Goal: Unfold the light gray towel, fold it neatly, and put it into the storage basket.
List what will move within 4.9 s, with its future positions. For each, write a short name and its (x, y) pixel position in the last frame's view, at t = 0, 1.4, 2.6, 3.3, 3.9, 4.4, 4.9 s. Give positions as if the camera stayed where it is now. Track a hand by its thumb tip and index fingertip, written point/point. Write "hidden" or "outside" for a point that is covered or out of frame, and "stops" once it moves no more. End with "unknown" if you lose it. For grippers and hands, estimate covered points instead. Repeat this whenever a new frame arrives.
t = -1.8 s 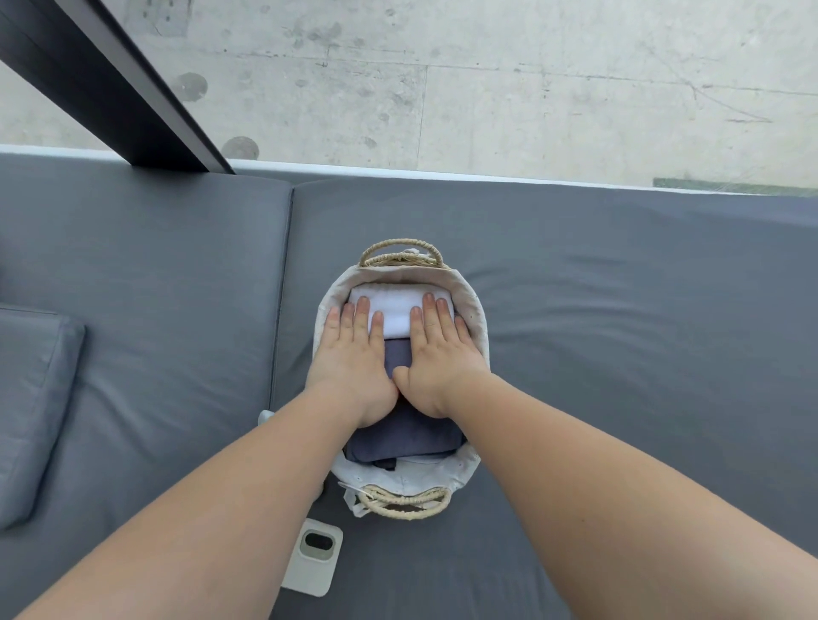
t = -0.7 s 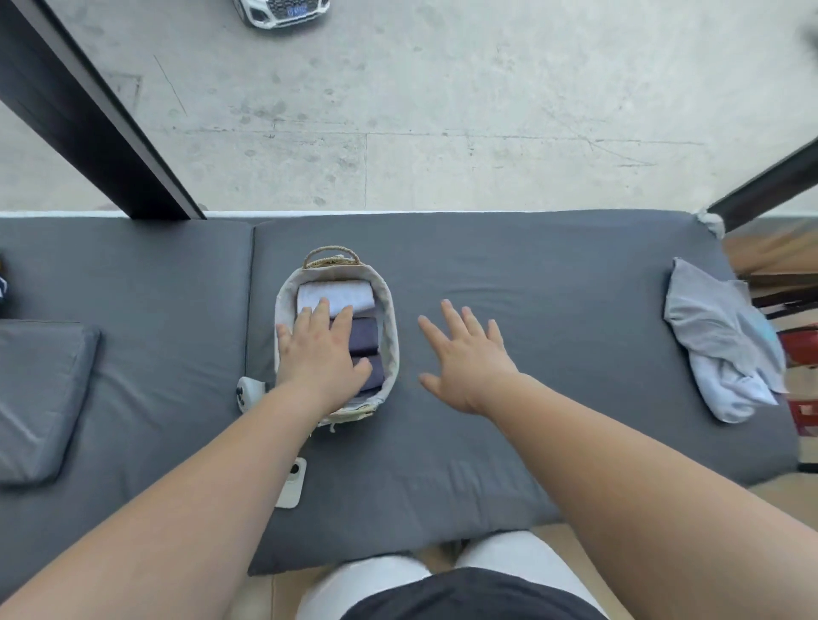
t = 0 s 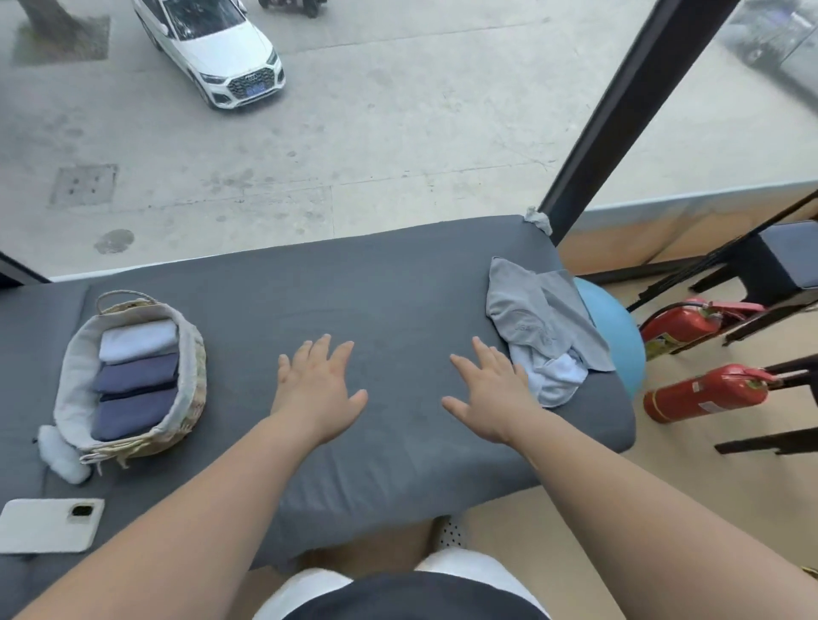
light gray towel: (543, 313) (541, 314) (580, 321) (437, 386) (400, 467) (398, 433) (378, 402)
left hand: (365, 386)/(347, 338) (573, 375)/(563, 359) (634, 272)/(644, 283) (386, 380)/(367, 376) (294, 448)/(297, 461) (289, 392)/(289, 398) (402, 404)/(378, 373)
right hand: (444, 394)/(454, 352) (583, 357)/(571, 346) (657, 302)/(657, 308) (551, 416)/(556, 420) (501, 456)/(508, 461) (457, 356)/(458, 356) (475, 359)/(489, 340)

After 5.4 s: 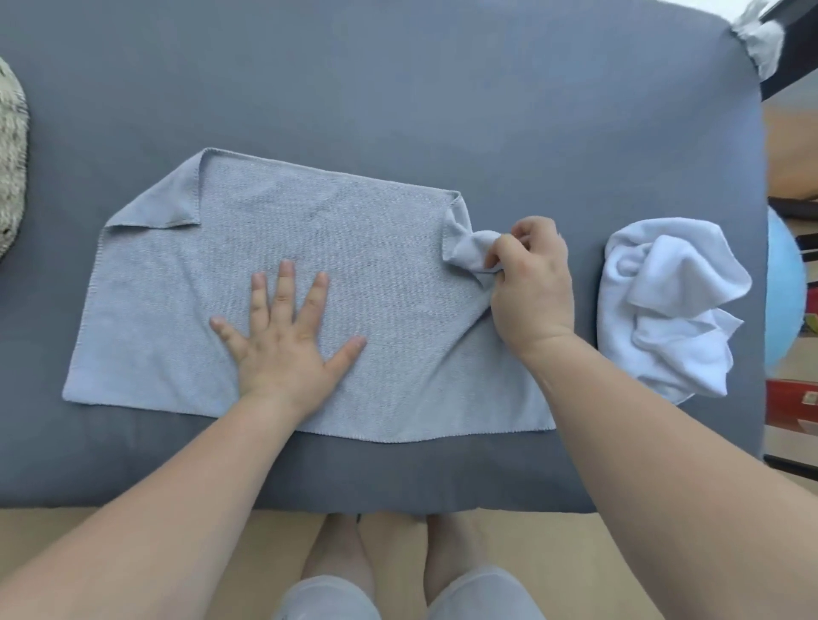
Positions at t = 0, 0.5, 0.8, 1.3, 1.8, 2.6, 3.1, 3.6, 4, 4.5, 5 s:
light gray towel: (326, 307) (331, 302) (338, 298) (307, 294) (309, 272) (336, 274) (346, 273) (352, 277) (329, 275) (330, 252) (324, 251)
left hand: (361, 334)/(318, 271) (262, 273)/(208, 225) (226, 234)/(151, 177) (293, 240)/(274, 177) (428, 212)/(429, 190) (429, 263)/(401, 200) (412, 343)/(376, 274) (234, 340)/(193, 293) (172, 350)/(126, 320) (137, 354)/(116, 331) (108, 367)/(93, 343)
right hand: (509, 272)/(499, 266) (320, 285)/(329, 231) (281, 269)/(307, 212) (320, 229)/(336, 204) (491, 243)/(502, 244) (472, 277)/(505, 224) (470, 306)/(521, 258) (286, 320)/(305, 257) (154, 277)/(183, 219) (78, 257)/(102, 195) (67, 208)/(97, 174)

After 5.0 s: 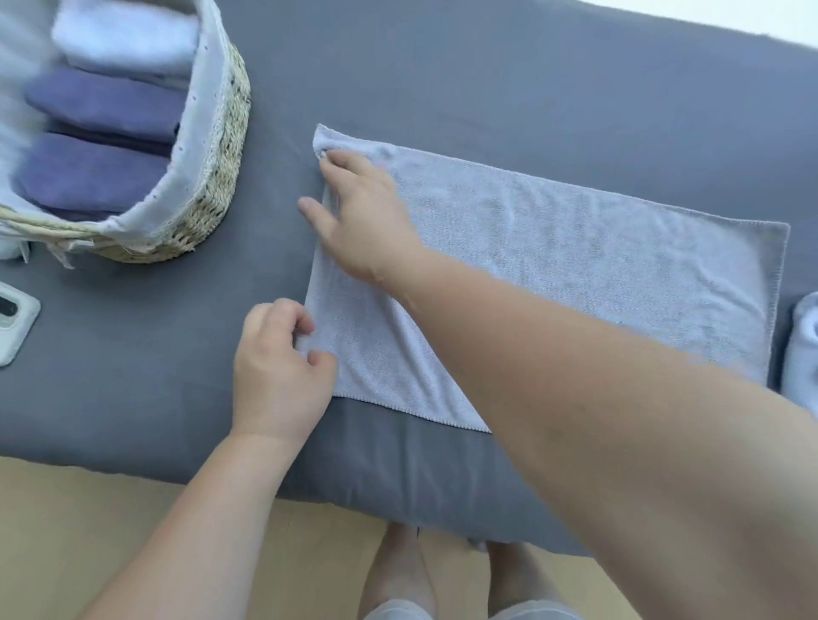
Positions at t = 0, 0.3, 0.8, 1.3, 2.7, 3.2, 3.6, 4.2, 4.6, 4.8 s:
light gray towel: (543, 275) (588, 290) (594, 312) (648, 313) (687, 319) (642, 319) (594, 316) (465, 295) stops
left hand: (310, 356)/(308, 333) (417, 370)/(425, 347) (570, 407)/(585, 400) (646, 419)/(663, 415) (559, 397)/(523, 407) (491, 393)/(472, 404) (433, 388)/(416, 399) (383, 359)/(364, 365) (567, 440)/(537, 410) (551, 436)/(533, 419)
right hand: (306, 199)/(324, 169) (461, 173)/(442, 169) (631, 212)/(611, 209) (685, 239)/(690, 200) (566, 284)/(591, 231) (480, 250)/(524, 206) (455, 234)/(515, 210) (480, 254)/(506, 212) (574, 280)/(583, 238) (566, 267)/(578, 221)

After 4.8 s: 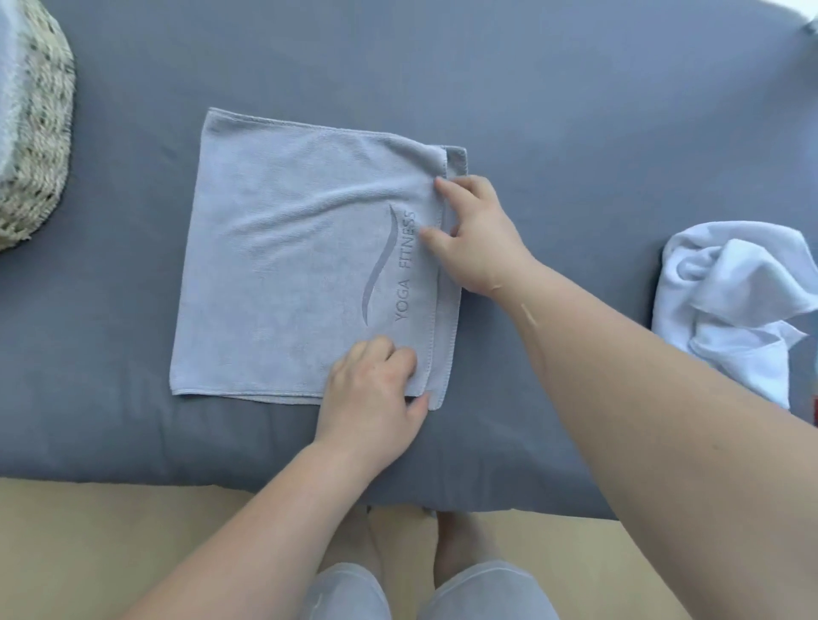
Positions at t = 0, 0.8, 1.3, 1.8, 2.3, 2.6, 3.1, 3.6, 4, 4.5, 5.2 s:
light gray towel: (320, 262) (321, 263) (326, 258) (337, 264) (343, 268) (348, 267) (342, 263) (352, 267) (348, 270) (351, 281) (317, 345)
left hand: (424, 397)/(402, 382) (412, 383)/(412, 382) (386, 377)/(392, 389) (454, 407)/(432, 409) (357, 267)/(313, 200) (344, 215)/(326, 150) (328, 195)/(295, 128) (290, 155)/(285, 99) (289, 159)/(284, 146) (254, 224)/(273, 214) (186, 332)/(203, 323)
right hand: (422, 225)/(439, 177) (411, 218)/(430, 184) (436, 193)/(445, 139) (452, 232)/(460, 203) (365, 244)/(401, 181) (357, 225)/(395, 159) (356, 222)/(393, 154) (424, 172)/(422, 123) (431, 189)/(421, 174) (431, 189)/(412, 173) (422, 342)/(406, 341)

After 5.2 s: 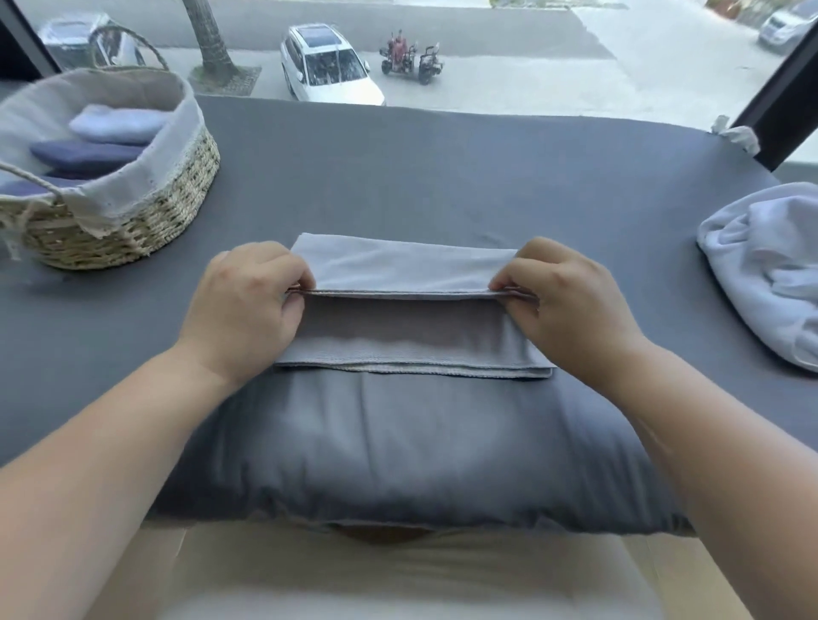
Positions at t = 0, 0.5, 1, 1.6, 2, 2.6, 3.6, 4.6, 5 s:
light gray towel: (412, 304) (413, 317) (414, 328) (412, 332) (422, 331) (416, 330) (417, 327) (510, 335) (495, 331)
left hand: (287, 293)/(303, 288) (277, 337)/(296, 334) (323, 335)/(286, 369) (394, 357)/(324, 271) (401, 366)/(322, 271) (346, 326)/(311, 279) (316, 319)/(304, 271) (504, 287)/(519, 262) (520, 339)/(461, 268)
right hand: (514, 294)/(500, 291) (531, 354)/(515, 350) (490, 361)/(529, 384) (437, 347)/(485, 273) (376, 316)/(394, 262) (411, 323)/(449, 259) (346, 331)/(414, 270) (534, 305)/(533, 299) (539, 324)/(533, 308)

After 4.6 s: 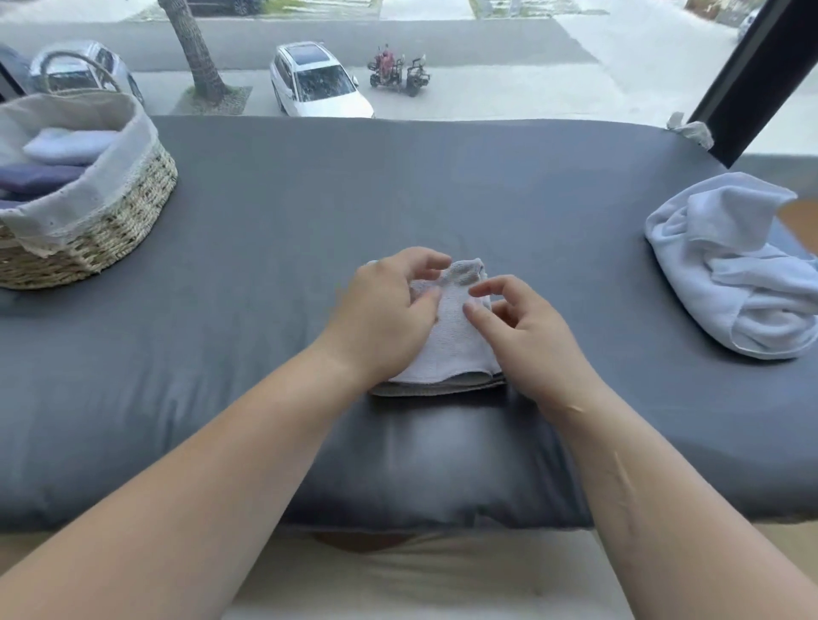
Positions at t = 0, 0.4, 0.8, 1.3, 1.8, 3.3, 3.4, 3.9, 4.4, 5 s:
light gray towel: (445, 332) (437, 330) (431, 325) (431, 331) (397, 321) (369, 310) (370, 314) (370, 307) (363, 319) (357, 317)
left hand: (434, 286)/(450, 260) (456, 337)/(403, 270) (464, 351)/(400, 270) (421, 336)/(394, 285) (364, 330)/(382, 270) (351, 319)/(336, 276) (348, 318)/(333, 278) (327, 296)/(340, 269) (341, 338)/(351, 274) (399, 386)/(359, 271)
right hand: (467, 302)/(467, 296) (480, 321)/(474, 306) (424, 329)/(445, 273) (438, 321)/(469, 262) (420, 387)/(411, 310) (403, 299)/(403, 198) (398, 313)/(376, 212) (395, 321)/(392, 269) (398, 370)/(396, 310) (323, 314)/(365, 251)

